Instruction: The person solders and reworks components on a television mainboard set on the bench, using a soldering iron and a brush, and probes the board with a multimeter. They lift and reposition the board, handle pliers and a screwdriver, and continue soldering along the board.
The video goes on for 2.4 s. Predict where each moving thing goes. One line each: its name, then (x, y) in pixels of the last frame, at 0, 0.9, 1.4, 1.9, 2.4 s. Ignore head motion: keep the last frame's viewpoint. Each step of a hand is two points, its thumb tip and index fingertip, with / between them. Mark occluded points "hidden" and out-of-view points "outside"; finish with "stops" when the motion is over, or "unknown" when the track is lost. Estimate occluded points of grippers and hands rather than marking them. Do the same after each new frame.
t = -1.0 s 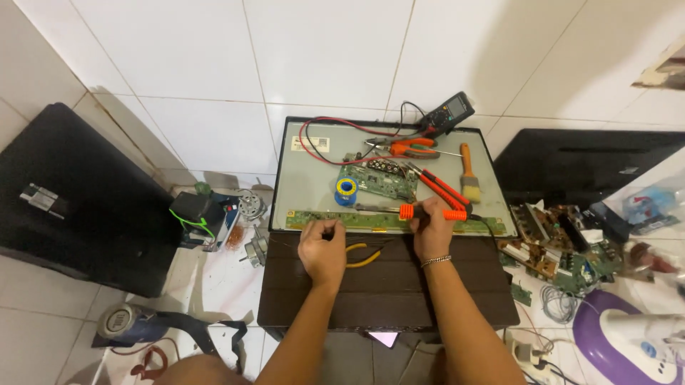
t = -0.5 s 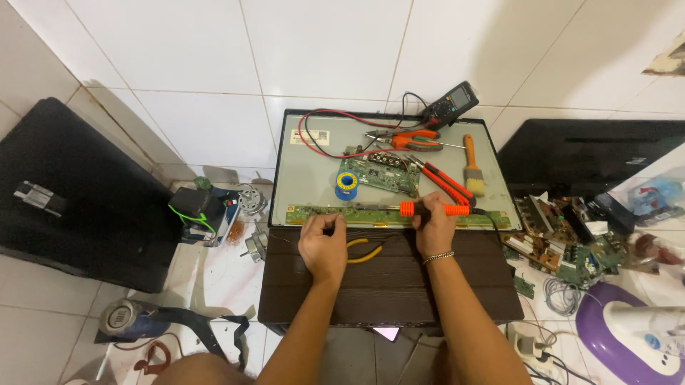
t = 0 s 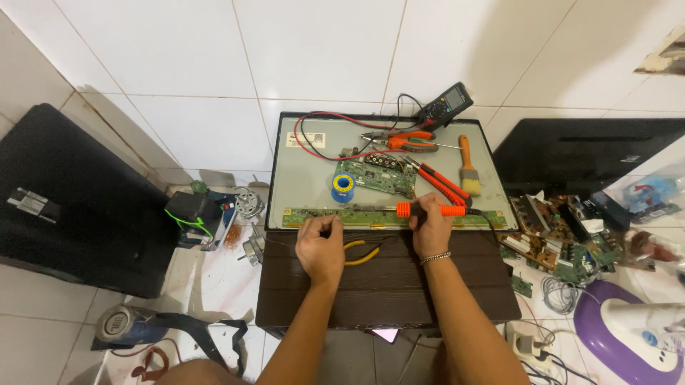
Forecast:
orange-handled soldering iron: (413, 210) (412, 209) (411, 208) (415, 207) (450, 199)
left hand: (336, 220)/(336, 220) (337, 219)/(336, 219) (336, 220)/(335, 220) (336, 220)/(334, 220) (350, 177)/(347, 177)
right hand: (423, 197)/(417, 205) (424, 197)/(420, 206) (423, 197)/(416, 206) (428, 196)/(421, 205) (468, 192)/(458, 198)

